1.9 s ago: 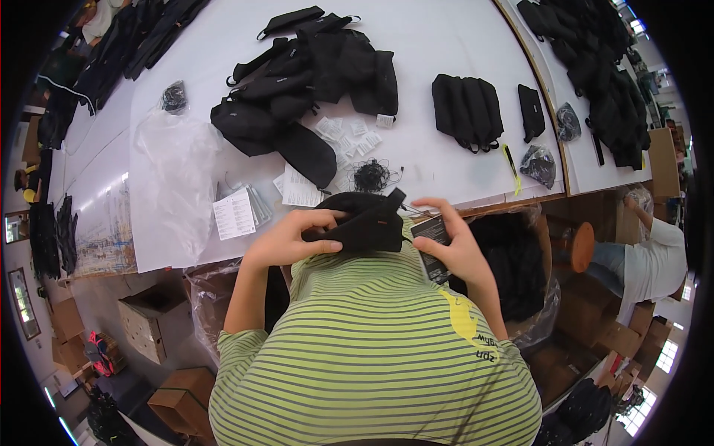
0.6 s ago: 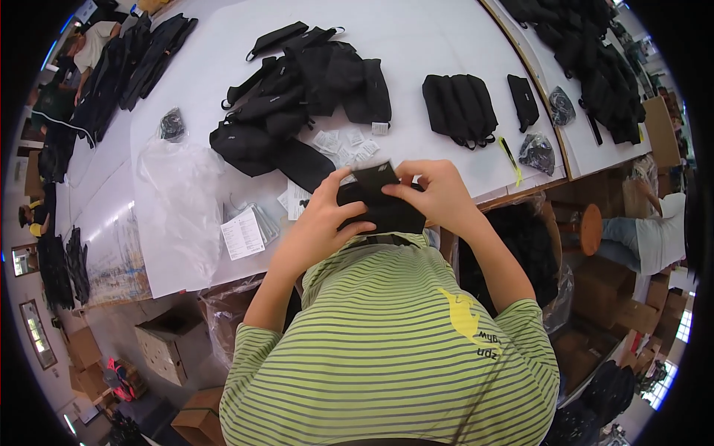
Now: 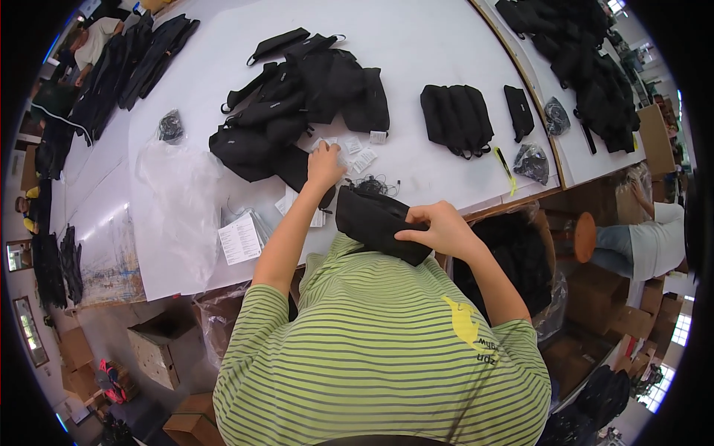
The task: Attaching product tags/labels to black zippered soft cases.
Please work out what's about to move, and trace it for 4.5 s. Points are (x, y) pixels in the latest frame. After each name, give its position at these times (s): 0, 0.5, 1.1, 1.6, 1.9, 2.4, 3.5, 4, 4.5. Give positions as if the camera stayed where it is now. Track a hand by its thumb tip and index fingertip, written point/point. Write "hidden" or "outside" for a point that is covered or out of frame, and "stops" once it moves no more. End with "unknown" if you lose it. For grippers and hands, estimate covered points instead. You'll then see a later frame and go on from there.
black zippered soft case: (379, 223) (400, 194) (331, 175) (373, 204) (331, 185) (327, 162) (494, 112) (487, 111) (487, 111)
left hand: (343, 161)/(337, 150) (384, 180)/(380, 167) (335, 172)/(325, 153) (382, 201)/(379, 179) (328, 164)/(339, 159) (299, 159)/(311, 149) (309, 214)/(284, 203) (293, 219)/(273, 213) (299, 220)/(301, 207)
right hand: (400, 241)/(409, 229) (409, 211)/(418, 202) (422, 166)/(403, 181) (413, 148)/(418, 143) (373, 218)/(376, 214) (372, 213)/(380, 185) (501, 127)/(503, 128) (402, 185)/(404, 180) (404, 192)/(407, 189)

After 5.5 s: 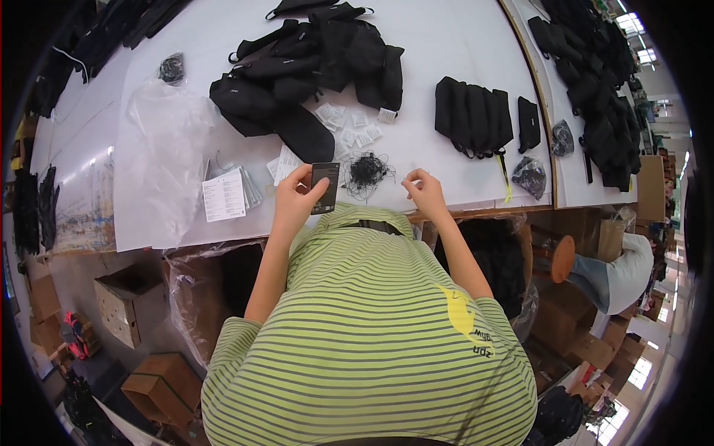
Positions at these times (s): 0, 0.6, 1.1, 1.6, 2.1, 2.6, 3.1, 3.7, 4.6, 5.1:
black zippered soft case: hidden hidden hidden hidden hidden (315, 89) (314, 147) (336, 150) (335, 141) (332, 142)
black soft case with white logo: hidden hidden hidden hidden (272, 82) (338, 59) (343, 115) stops
black and white folded product tag: (324, 187) (345, 189) (342, 195) (351, 217) (366, 159) (391, 167) (381, 179) (345, 178) (369, 152) (368, 157)
thin black tag string: (400, 184) (374, 177) (364, 181) (359, 190) (383, 158) (406, 159) (400, 179) (345, 173) hidden hidden
left hand: (327, 181)/(322, 177) (348, 192)/(340, 186) (347, 198)/(351, 183) (353, 191)/(354, 190) (301, 107)/(303, 70) (310, 62)/(302, 54) (296, 164)/(296, 155) (339, 176)/(338, 171) (357, 167)/(353, 166) (359, 165)/(354, 165)
right hand: (404, 182)/(407, 183) (374, 176)/(374, 177) (370, 184)/(374, 180) (363, 195)/(369, 190) (382, 161)/(381, 165) (408, 165)/(406, 169) (392, 179)/(391, 181) (350, 183)/(351, 178) (364, 168)/(368, 172) (370, 160)/(372, 167)

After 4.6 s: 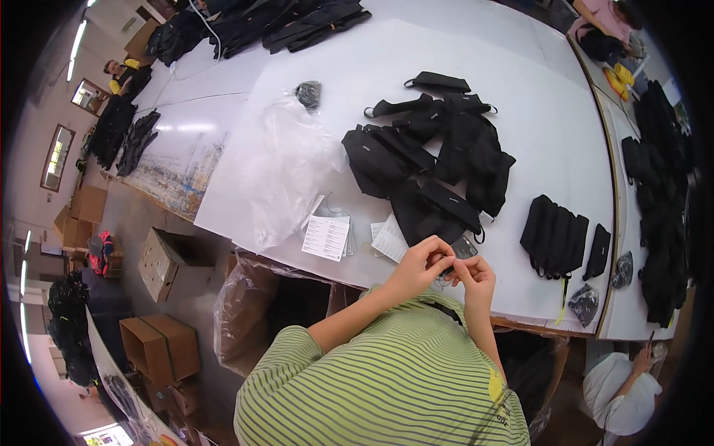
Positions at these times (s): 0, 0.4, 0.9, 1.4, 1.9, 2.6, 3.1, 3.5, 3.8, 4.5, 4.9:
black zippered soft case: (438, 229) (436, 229) (434, 232) (434, 230) (438, 227) (441, 223) (427, 274) (432, 285) (444, 280) (451, 290) (461, 311)
black and white folded product tag: (463, 249) (461, 253) (453, 261) (454, 260) (452, 267) (458, 279) (468, 294) (494, 300) (497, 294) (505, 303) (496, 350)
thin black tag string: hidden hidden hidden hidden hidden (467, 245) (490, 261) (515, 269) (526, 269) (531, 273) hidden
left hand: (451, 259)/(447, 257) (452, 257)/(448, 256) (448, 275)/(444, 270) (449, 266)/(445, 263) (451, 265)/(447, 261) (464, 255)/(458, 254) (447, 259)/(462, 265) (433, 285)/(448, 269) (436, 280)/(434, 264) (440, 292)/(439, 279) (436, 314)/(444, 306)
right hand: (455, 261)/(457, 264) (462, 255)/(461, 262) (453, 271)/(459, 275) (454, 264)/(460, 272) (456, 261)/(458, 269) (474, 247)/(475, 256) (502, 247)/(498, 262) (537, 245)/(526, 261) (554, 252)/(543, 265) (555, 258)/(546, 271) (511, 279)/(504, 293)

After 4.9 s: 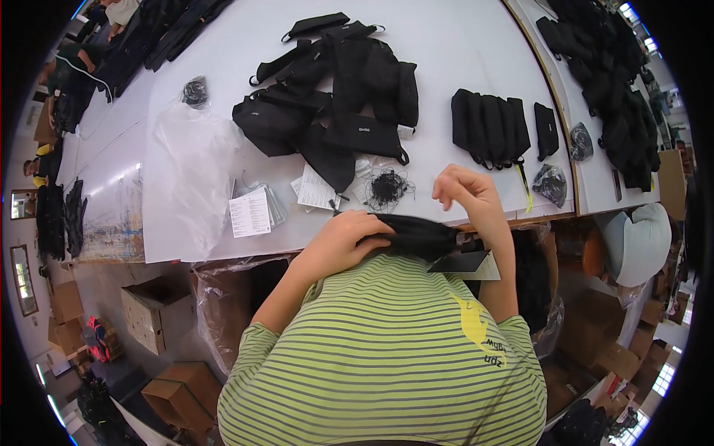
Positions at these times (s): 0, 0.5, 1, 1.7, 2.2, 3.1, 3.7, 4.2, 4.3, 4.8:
black zippered soft case: (411, 236) (368, 207) (357, 209) (363, 228) (362, 246) (401, 227) (404, 229) (404, 221) (401, 208) (382, 222)
black and white folded product tag: (465, 265) hidden hidden hidden (422, 241) (503, 181) (487, 161) (469, 150) (443, 154) hidden
thin black tag string: hidden hidden hidden hidden hidden (480, 210) (468, 207) (463, 197) hidden hidden
left hand: (383, 249)/(388, 238) (365, 226)/(372, 216) (348, 221)/(352, 215) (342, 228)/(347, 226) (343, 267)/(341, 252) (386, 243)/(386, 230) (390, 248)/(391, 238) (388, 242)/(389, 230) (386, 233)/(389, 221) (378, 241)/(380, 228)
right hand: (444, 182)/(444, 201) (397, 213)/(399, 206) (382, 219)/(385, 211) (391, 233)/(382, 209) (405, 249)/(405, 231) (510, 169)/(500, 166) (500, 156)/(489, 161) (475, 141)/(464, 153) (445, 151)/(448, 169) (392, 233)/(403, 221)

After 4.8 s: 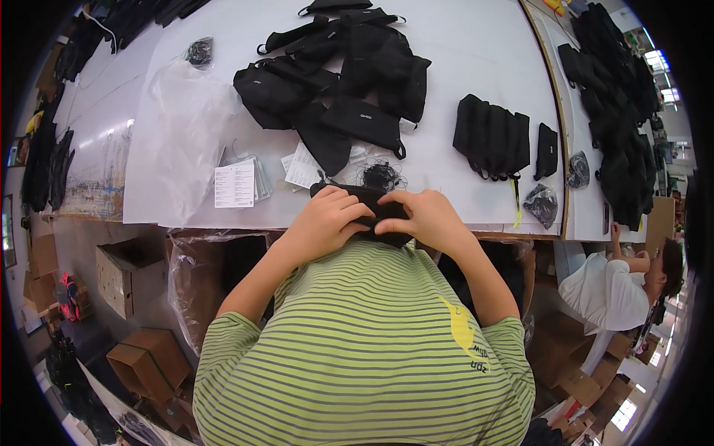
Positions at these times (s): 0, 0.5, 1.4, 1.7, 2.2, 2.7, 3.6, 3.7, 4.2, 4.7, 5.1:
black zippered soft case: (370, 212) (363, 206) (362, 147) (344, 148) (382, 217) (371, 179) (559, 139) (531, 132) (532, 140) stops
left hand: (364, 231)/(368, 218) (356, 161)/(357, 148) (335, 158)/(331, 131) (353, 152)/(352, 136) (382, 204)/(382, 188) (353, 170)/(368, 169) (426, 253)/(423, 258) (395, 262)/(391, 264) (371, 306)/(370, 304) (363, 304)/(363, 304) (357, 266)/(355, 264)
right hand: (379, 225)/(392, 215) (386, 245)/(397, 235) (388, 194)/(402, 184) (394, 184)/(403, 189) (421, 149)/(418, 141) (401, 226)/(406, 223) (542, 152)/(544, 153) (526, 151)/(527, 153) (535, 170)/(535, 167) (541, 166)/(539, 168) (518, 240)/(526, 234)

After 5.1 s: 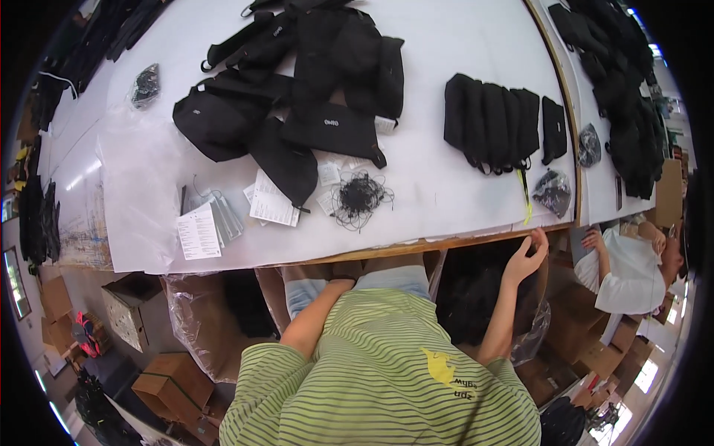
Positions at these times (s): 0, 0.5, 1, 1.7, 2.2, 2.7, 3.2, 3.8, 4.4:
bunch of black soft cases: hidden (468, 287) (463, 270) (484, 292) (552, 253) (247, 50) (278, 77) stops
thin black tag string: hidden hidden hidden hidden hidden hidden hidden (402, 182) (379, 202)
left hand: (356, 275)/(354, 272) (338, 281)/(336, 278) (327, 281)/(320, 276) (337, 275)/(332, 270) (368, 278)/(367, 278) (373, 270)/(373, 268) (355, 249)/(355, 246) (223, 249)/(218, 239) (207, 230)/(184, 217)
right hand: (530, 235)/(538, 227) (450, 291)/(469, 287) (460, 276)/(455, 267) (495, 297)/(495, 286) (565, 279)/(571, 262) (266, 61)/(267, 23) (391, 145)/(395, 138) (430, 170)/(431, 169) (383, 188)/(384, 167)

